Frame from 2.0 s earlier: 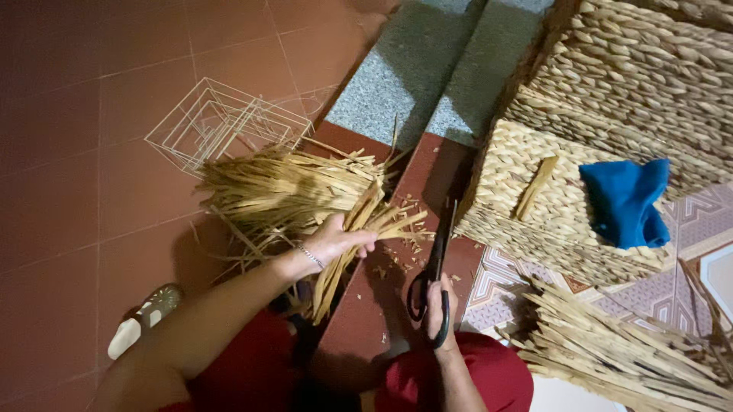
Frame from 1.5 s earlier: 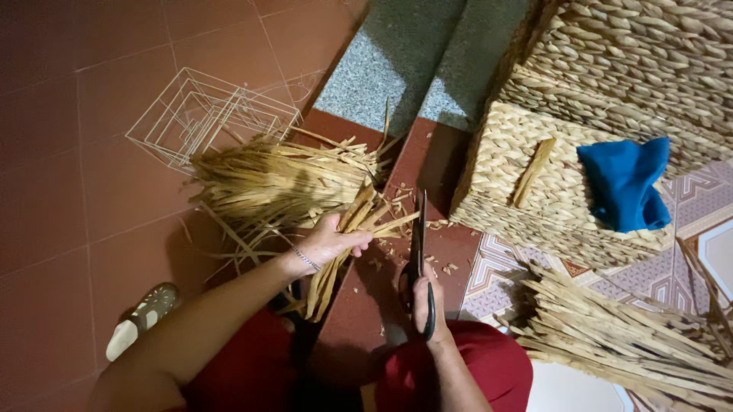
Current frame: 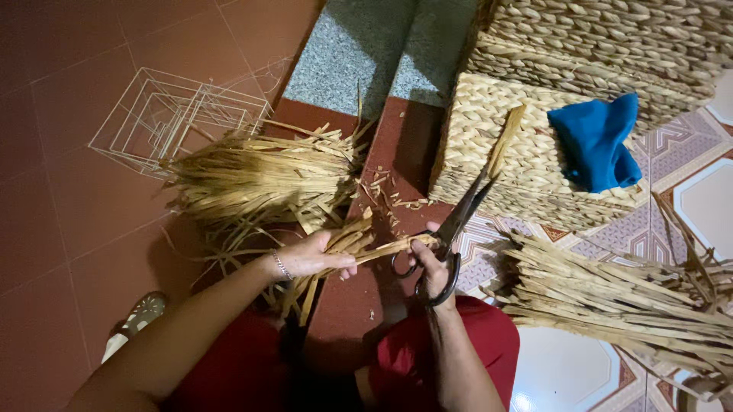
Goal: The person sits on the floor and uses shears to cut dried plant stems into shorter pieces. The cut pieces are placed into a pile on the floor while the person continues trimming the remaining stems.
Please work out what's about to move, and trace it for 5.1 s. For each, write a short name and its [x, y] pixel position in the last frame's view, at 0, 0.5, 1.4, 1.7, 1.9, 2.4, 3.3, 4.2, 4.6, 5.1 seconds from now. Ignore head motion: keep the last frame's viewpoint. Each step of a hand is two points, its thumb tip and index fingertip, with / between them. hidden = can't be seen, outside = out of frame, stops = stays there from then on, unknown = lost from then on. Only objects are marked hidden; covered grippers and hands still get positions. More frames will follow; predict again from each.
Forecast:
black metal shears: [447, 237] [444, 238] [399, 249] [410, 247] [407, 252] [387, 259] [390, 256] [392, 254] [391, 254] [405, 244]
small bunch of dried plant stems: [330, 254] [348, 252] [336, 226] [335, 229] [333, 227] [334, 234] [330, 228] [340, 231] [341, 231] [331, 234]
left hand: [351, 259]/[352, 257] [380, 259]/[377, 255] [359, 216]/[356, 213] [358, 216]/[358, 216] [356, 212]/[345, 210] [360, 215]/[364, 215] [356, 214]/[348, 210] [366, 218]/[356, 209] [366, 218]/[357, 213] [363, 231]/[352, 231]
right hand: [418, 242]/[431, 225] [407, 248]/[423, 230] [402, 253]/[391, 252] [418, 249]/[401, 263] [414, 258]/[393, 247] [386, 264]/[385, 239] [404, 267]/[377, 240] [396, 262]/[387, 243] [393, 261]/[383, 255] [397, 247]/[405, 235]

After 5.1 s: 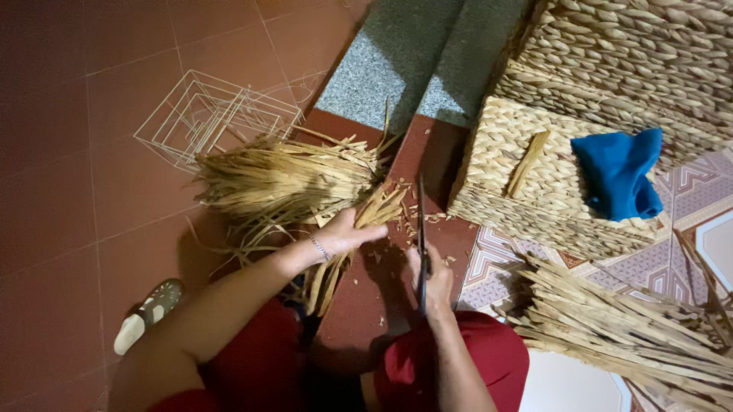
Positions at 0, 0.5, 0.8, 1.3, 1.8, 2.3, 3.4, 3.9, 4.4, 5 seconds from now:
black metal shears: [423, 250] [406, 263] [406, 260] [405, 257] [400, 269] [399, 280] stops
small bunch of dried plant stems: [352, 235] [344, 244] [346, 246] [291, 179] [233, 159] [365, 201] [522, 269] [586, 294] outside [718, 374]
left hand: [383, 234]/[372, 234] [373, 250]/[370, 235] [375, 251]/[379, 230] [311, 154]/[305, 154] [233, 76]/[242, 81] [416, 160]/[417, 134] [377, 307]/[398, 300] [353, 298]/[366, 303] [350, 279]/[361, 264] [378, 294]/[384, 269]
right hand: [413, 253]/[422, 244] [394, 275]/[416, 249] [394, 276]/[414, 251] [399, 280]/[417, 254] [392, 294]/[405, 283] [306, 281]/[348, 216] [665, 227]/[654, 222] [732, 259]/outside outside [689, 339]/[678, 330]

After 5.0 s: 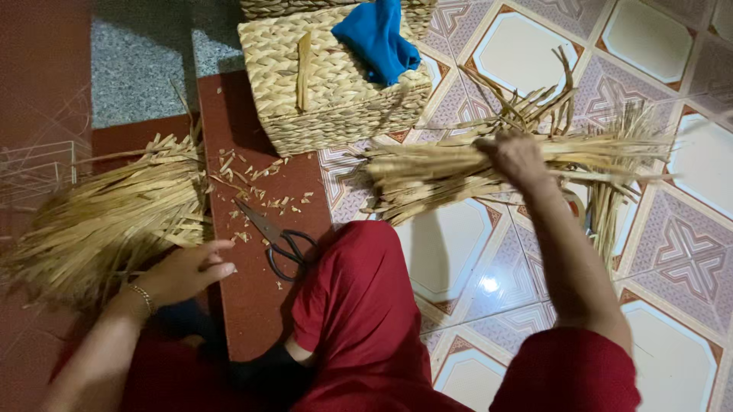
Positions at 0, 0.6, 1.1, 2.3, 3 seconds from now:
left hand: [233, 271]/[233, 245] [246, 270]/[247, 245] [247, 276]/[247, 249] [244, 284]/[247, 256] [238, 289]/[240, 261]
right hand: [484, 144]/[477, 142] [476, 168]/[476, 148] [452, 216]/[441, 145] [448, 216]/[435, 155] [444, 182]/[436, 158]

